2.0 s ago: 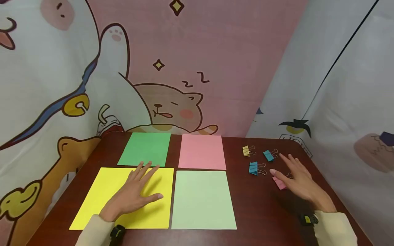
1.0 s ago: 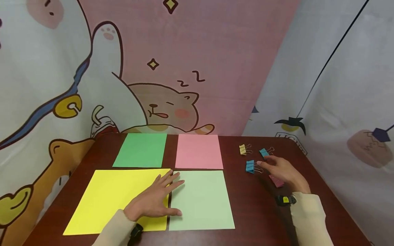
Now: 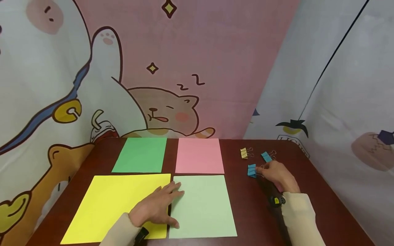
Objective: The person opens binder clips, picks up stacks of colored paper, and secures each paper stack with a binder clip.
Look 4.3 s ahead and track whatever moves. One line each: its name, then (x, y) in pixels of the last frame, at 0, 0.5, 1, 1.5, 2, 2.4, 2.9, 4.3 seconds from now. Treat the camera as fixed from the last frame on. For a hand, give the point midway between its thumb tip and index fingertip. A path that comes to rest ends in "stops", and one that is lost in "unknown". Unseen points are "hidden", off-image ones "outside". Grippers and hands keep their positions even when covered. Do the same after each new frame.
blue binder clip: (252, 171) (252, 170) (253, 171) (252, 171) (250, 175) (250, 176) (248, 172) (246, 157)
right hand: (264, 170) (264, 172) (262, 172) (261, 168) (259, 168) (260, 170) (259, 165) (260, 153)

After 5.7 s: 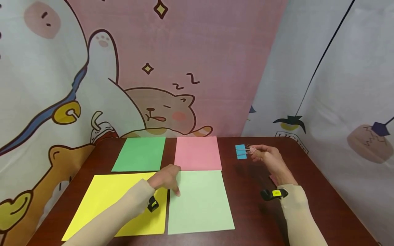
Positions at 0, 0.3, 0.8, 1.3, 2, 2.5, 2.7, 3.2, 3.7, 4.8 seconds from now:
light green paper stack: (199, 201) (200, 201) (199, 201) (198, 199) (194, 175) (194, 167) stops
blue binder clip: (241, 152) (242, 152) (242, 152) (242, 151) (237, 150) (233, 150) (231, 150) (231, 148) (228, 150) (220, 157)
left hand: (185, 186) (185, 187) (183, 184) (184, 183) (180, 160) (179, 154) (178, 152) (181, 149) (180, 149) (177, 149)
right hand: (256, 147) (256, 147) (255, 147) (257, 147) (252, 147) (248, 146) (246, 146) (246, 145) (242, 147) (233, 157)

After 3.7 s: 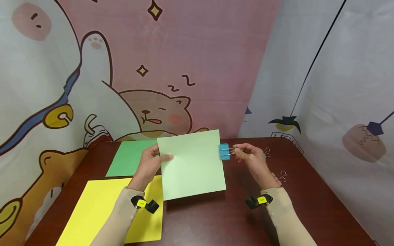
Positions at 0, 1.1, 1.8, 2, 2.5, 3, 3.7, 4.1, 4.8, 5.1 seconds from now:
light green paper stack: (192, 164) (191, 166) (192, 177) (193, 182) (195, 191) (198, 199) (198, 204) stops
blue binder clip: (225, 152) (217, 159) (217, 172) (218, 176) (219, 185) (221, 190) (223, 195) stops
left hand: (176, 151) (174, 151) (177, 159) (179, 162) (181, 172) (182, 182) (178, 189) (177, 188) (175, 174) (176, 170)
right hand: (238, 148) (230, 159) (231, 172) (232, 177) (234, 186) (235, 189) (235, 194) (235, 193) (236, 185) (240, 180)

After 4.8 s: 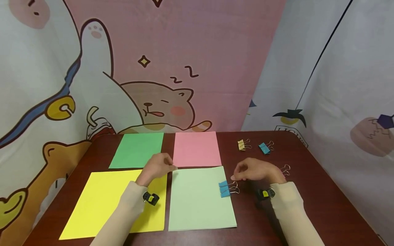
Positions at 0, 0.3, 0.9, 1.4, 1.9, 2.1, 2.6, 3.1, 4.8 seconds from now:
pink binder clip: (284, 170) (284, 170) (284, 170) (284, 170) (284, 170) (284, 170) (284, 170) (285, 177) (275, 174)
left hand: (178, 167) (179, 163) (182, 155) (186, 148) (185, 147) (186, 148) stops
right hand: (239, 179) (243, 174) (263, 161) (272, 160) (284, 160) (286, 163) (290, 168) (291, 172) (285, 170)

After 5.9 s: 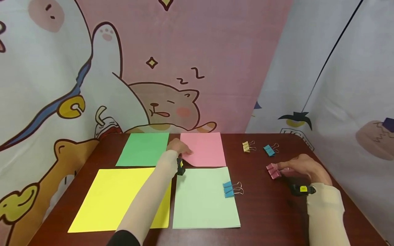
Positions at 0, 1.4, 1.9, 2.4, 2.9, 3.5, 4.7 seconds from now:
pink paper stack: (203, 150) (196, 141) (195, 139) (200, 138) (203, 137) (206, 137) (210, 138)
pink binder clip: (273, 171) (262, 143) (258, 141) (254, 139) (249, 139) (244, 140) (236, 141)
left hand: (192, 151) (187, 140) (185, 139) (190, 138) (193, 137) (195, 137) (198, 137)
right hand: (286, 166) (278, 142) (274, 140) (270, 138) (263, 139) (259, 140) (250, 140)

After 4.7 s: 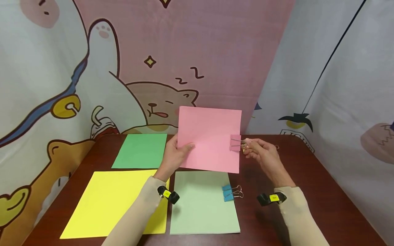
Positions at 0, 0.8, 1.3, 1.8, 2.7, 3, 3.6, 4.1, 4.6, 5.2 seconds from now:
pink paper stack: (209, 139) (206, 144) (207, 146) (204, 144) (200, 149) (201, 151) stops
pink binder clip: (236, 143) (233, 146) (232, 147) (227, 143) (220, 147) stops
left hand: (197, 139) (192, 139) (190, 141) (190, 142) (187, 147) (186, 149) (184, 152) (183, 154) (181, 150) (172, 140)
right hand: (250, 142) (247, 144) (246, 143) (241, 140) (232, 143) (232, 144) (233, 144) (234, 144) (235, 142) (244, 141)

